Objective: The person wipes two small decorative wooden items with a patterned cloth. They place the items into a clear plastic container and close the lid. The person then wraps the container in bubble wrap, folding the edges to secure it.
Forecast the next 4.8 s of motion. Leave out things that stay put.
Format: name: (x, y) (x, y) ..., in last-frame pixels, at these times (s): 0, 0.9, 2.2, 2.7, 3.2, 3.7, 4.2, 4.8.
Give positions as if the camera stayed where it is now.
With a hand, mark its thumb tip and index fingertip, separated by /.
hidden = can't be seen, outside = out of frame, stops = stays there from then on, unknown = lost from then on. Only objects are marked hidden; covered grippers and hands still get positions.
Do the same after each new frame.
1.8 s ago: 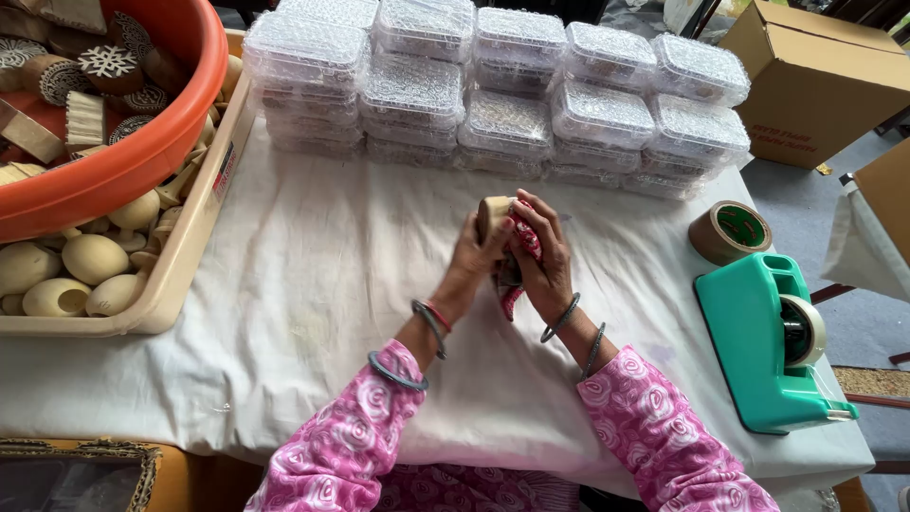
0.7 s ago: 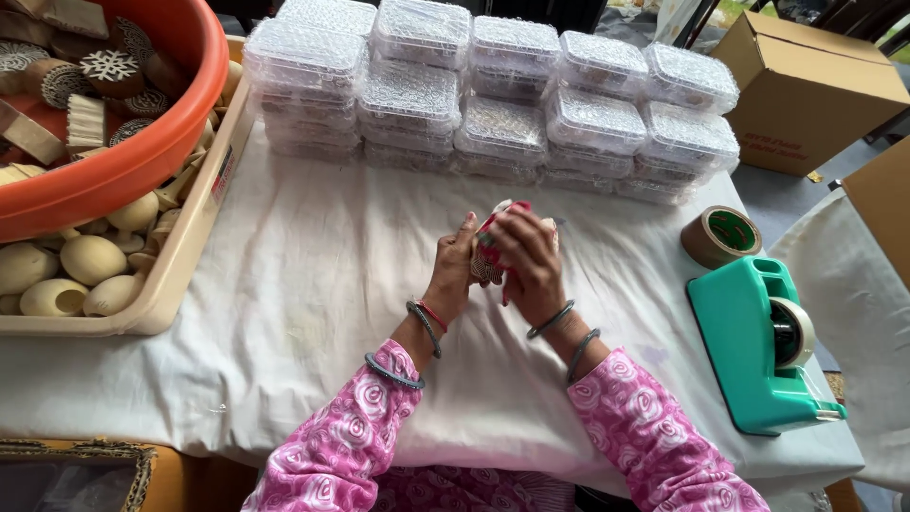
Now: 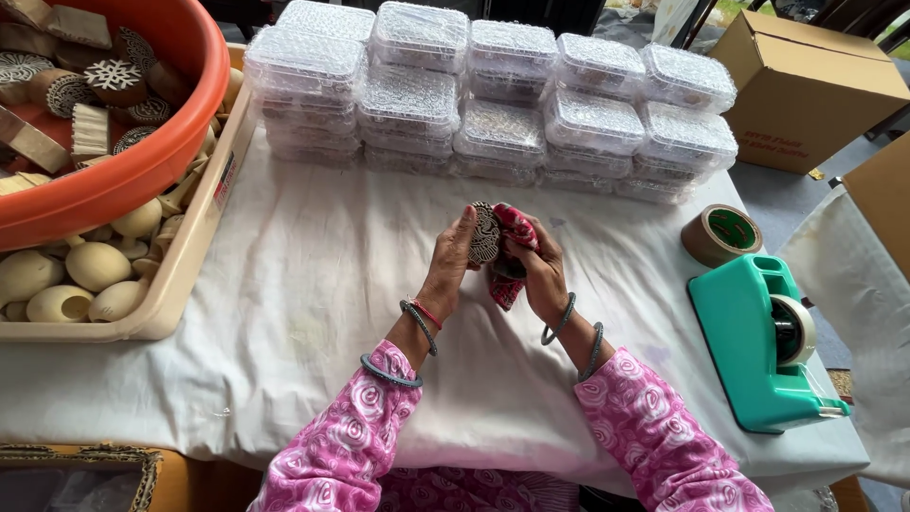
oval carved wooden stamp: (482, 232) (457, 228) (451, 218) (453, 223) (454, 205) (489, 245) (547, 223) (550, 242)
red patterned cloth: (510, 249) (496, 257) (501, 253) (490, 267) (487, 282) (464, 325) (472, 308) (479, 307)
left hand: (469, 211)/(492, 224) (435, 205)/(459, 214) (421, 203)/(452, 213) (430, 204)/(468, 214) (464, 210)/(451, 200) (491, 270)/(488, 213) (493, 247)/(476, 198) (485, 233)/(482, 201)
right hand: (511, 244)/(506, 213) (497, 263)/(495, 238) (490, 253)/(503, 223) (488, 290)/(464, 254) (466, 325)/(443, 294) (497, 264)/(496, 209) (533, 239)/(554, 210) (486, 291)/(498, 221)

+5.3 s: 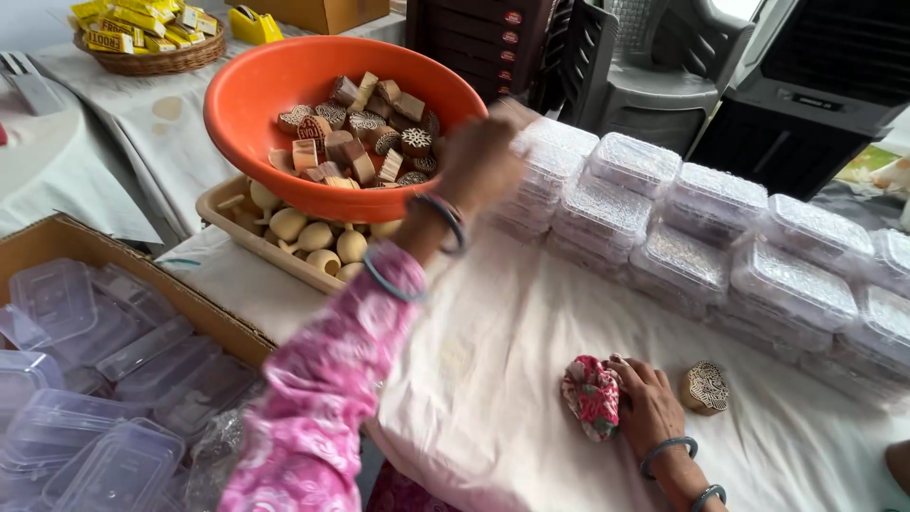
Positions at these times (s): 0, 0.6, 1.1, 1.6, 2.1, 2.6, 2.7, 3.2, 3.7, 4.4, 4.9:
snowflake wooden stamp: (415, 141) (415, 141) (415, 141) (454, 169) (506, 205) (575, 254) (583, 305) (612, 369) (612, 370) (619, 382) (620, 359)
red patterned cloth: (591, 394) (591, 394) (591, 394) (591, 394) (591, 394) (567, 405) (577, 406) (606, 397) (609, 388) (640, 389) (655, 393)
left hand: (531, 146)/(537, 124) (367, 166)/(358, 152) (355, 176)/(347, 158) (416, 136)/(416, 117) (415, 144)/(412, 124) (570, 265)/(557, 208) (579, 317)/(574, 256) (601, 387)/(622, 326) (603, 394)/(625, 325) (624, 425)/(635, 335) (623, 392)/(625, 339)
right hand: (617, 393)/(610, 362) (612, 395)/(606, 363) (614, 391)/(605, 361) (616, 396)/(608, 364) (603, 393)/(599, 364) (559, 432)/(561, 390) (574, 420)/(579, 389) (620, 415)/(612, 385) (607, 419)/(600, 389) (650, 408)/(646, 378) (661, 388)/(668, 360)

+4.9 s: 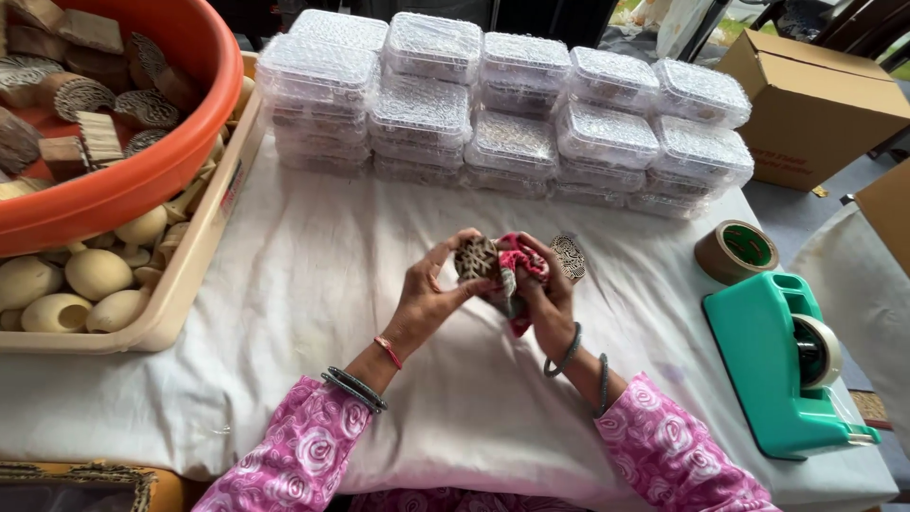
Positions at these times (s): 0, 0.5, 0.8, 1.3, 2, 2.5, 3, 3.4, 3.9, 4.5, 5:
snowflake wooden stamp: (476, 259) (487, 280) (472, 277) (495, 279) (485, 291) (445, 256) (451, 265) (470, 259) (465, 266) (451, 254) (469, 269)
red patterned cloth: (518, 276) (518, 283) (508, 289) (528, 279) (516, 280) (471, 310) (477, 306) (494, 290) (501, 274) (509, 271) (485, 283)
left hand: (489, 288)/(477, 235) (512, 311)/(491, 249) (494, 285)/(463, 260) (504, 304)/(485, 266) (477, 279)/(476, 247) (437, 251)/(436, 244) (442, 260)/(452, 249) (471, 270)/(471, 249) (446, 249)/(469, 283) (466, 263)/(452, 247) (479, 294)/(466, 246)
right hand: (521, 270)/(520, 239) (522, 267)/(514, 245) (508, 290)/(503, 253) (526, 265)/(525, 245) (499, 291)/(512, 253) (479, 321)/(467, 299) (485, 319)/(474, 294) (501, 300)/(499, 267) (501, 286)/(506, 259) (512, 280)/(512, 252) (492, 308)/(475, 283)

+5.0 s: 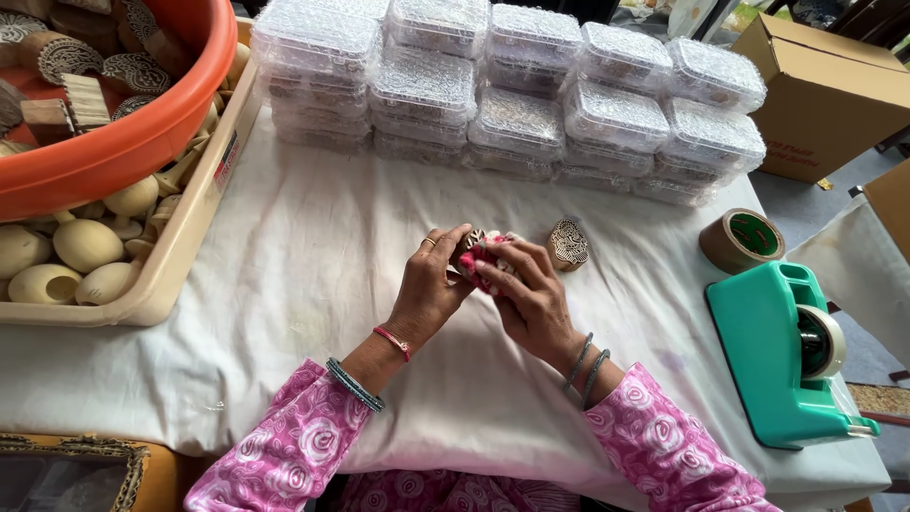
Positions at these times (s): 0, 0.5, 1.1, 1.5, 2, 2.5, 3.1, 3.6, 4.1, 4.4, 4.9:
snowflake wooden stamp: (471, 247) (464, 241) (458, 245) (445, 237) (484, 259) (538, 239) (520, 233) stops
red patterned cloth: (488, 262) (496, 248) (500, 262) (474, 296) (485, 322) (485, 322) (496, 325) (447, 299) (447, 299) (447, 299) (434, 308)
left hand: (480, 273)/(469, 223) (483, 265)/(468, 213) (466, 255)/(441, 188) (446, 230)/(417, 184) (472, 260)/(464, 220) (503, 292)/(485, 239) (485, 310)/(503, 280) (424, 238)/(414, 208) outside outside outside
right hand: (494, 288)/(478, 262) (503, 267)/(492, 249) (512, 261)/(506, 238) (483, 310)/(475, 289) (483, 293)/(499, 229) (526, 260)/(544, 218) (509, 273)/(510, 242) (458, 294)/(439, 269) (458, 289)/(443, 260) (459, 294)/(443, 266) (440, 322)/(435, 285)

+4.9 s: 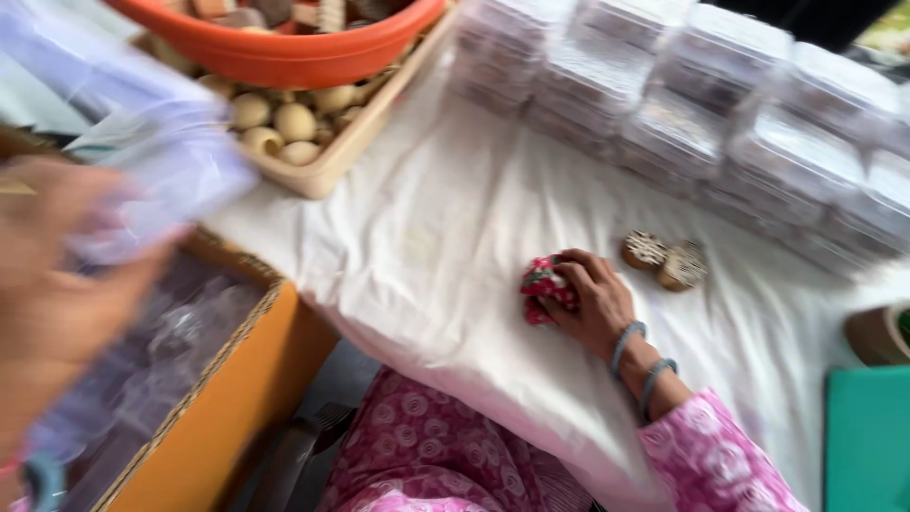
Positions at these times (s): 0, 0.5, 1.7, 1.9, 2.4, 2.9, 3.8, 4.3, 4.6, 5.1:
red patterned cloth: (546, 287) (636, 246) (562, 195) (547, 259) (565, 198) (640, 261) (622, 263) (661, 219) (618, 236) (644, 224)
clear hinged plastic container: (142, 149) (547, 216) (555, 248) (558, 226) (565, 263) (573, 239) (581, 216) (609, 217) (596, 224) (608, 254)
left hand: (169, 233)/(133, 203) (559, 300)/(568, 256) (553, 220)/(553, 205) (562, 223)/(577, 191) (557, 230)/(555, 224) (552, 206)/(569, 172) (551, 190)/(555, 192) (580, 200)/(596, 205) (568, 191)/(588, 200) (596, 258)/(609, 217)
right hand: (548, 301)/(557, 265) (646, 245)/(662, 228) (565, 205)/(567, 172) (548, 273)/(532, 244) (574, 205)/(571, 176) (642, 262)/(644, 238) (634, 275)/(645, 243) (680, 211)/(696, 182) (616, 248)/(615, 226) (650, 224)/(657, 193)

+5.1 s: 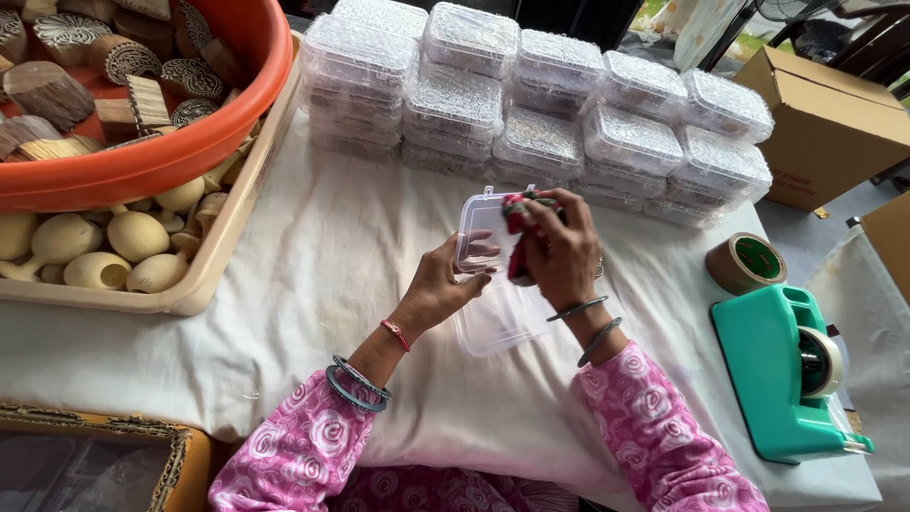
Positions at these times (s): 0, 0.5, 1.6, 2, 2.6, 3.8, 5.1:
red patterned cloth: (522, 235) (506, 255) (488, 260) (543, 289) (489, 292) (505, 290) (518, 276)
clear hinged plastic container: (500, 273) (490, 262) (474, 237) (494, 242) (387, 191) (506, 281) (467, 220)
left hand: (491, 277)/(490, 234) (470, 267)/(467, 216) (450, 229)/(456, 227) (478, 253)/(482, 237) (345, 196)/(357, 187) (473, 244)/(480, 209) (438, 236)/(447, 220)
right hand: (527, 233)/(524, 206) (516, 267)/(488, 250) (489, 265)/(480, 235) (477, 280)/(479, 260) (500, 298)/(481, 290) (510, 263)/(478, 273) (464, 306)/(445, 288)

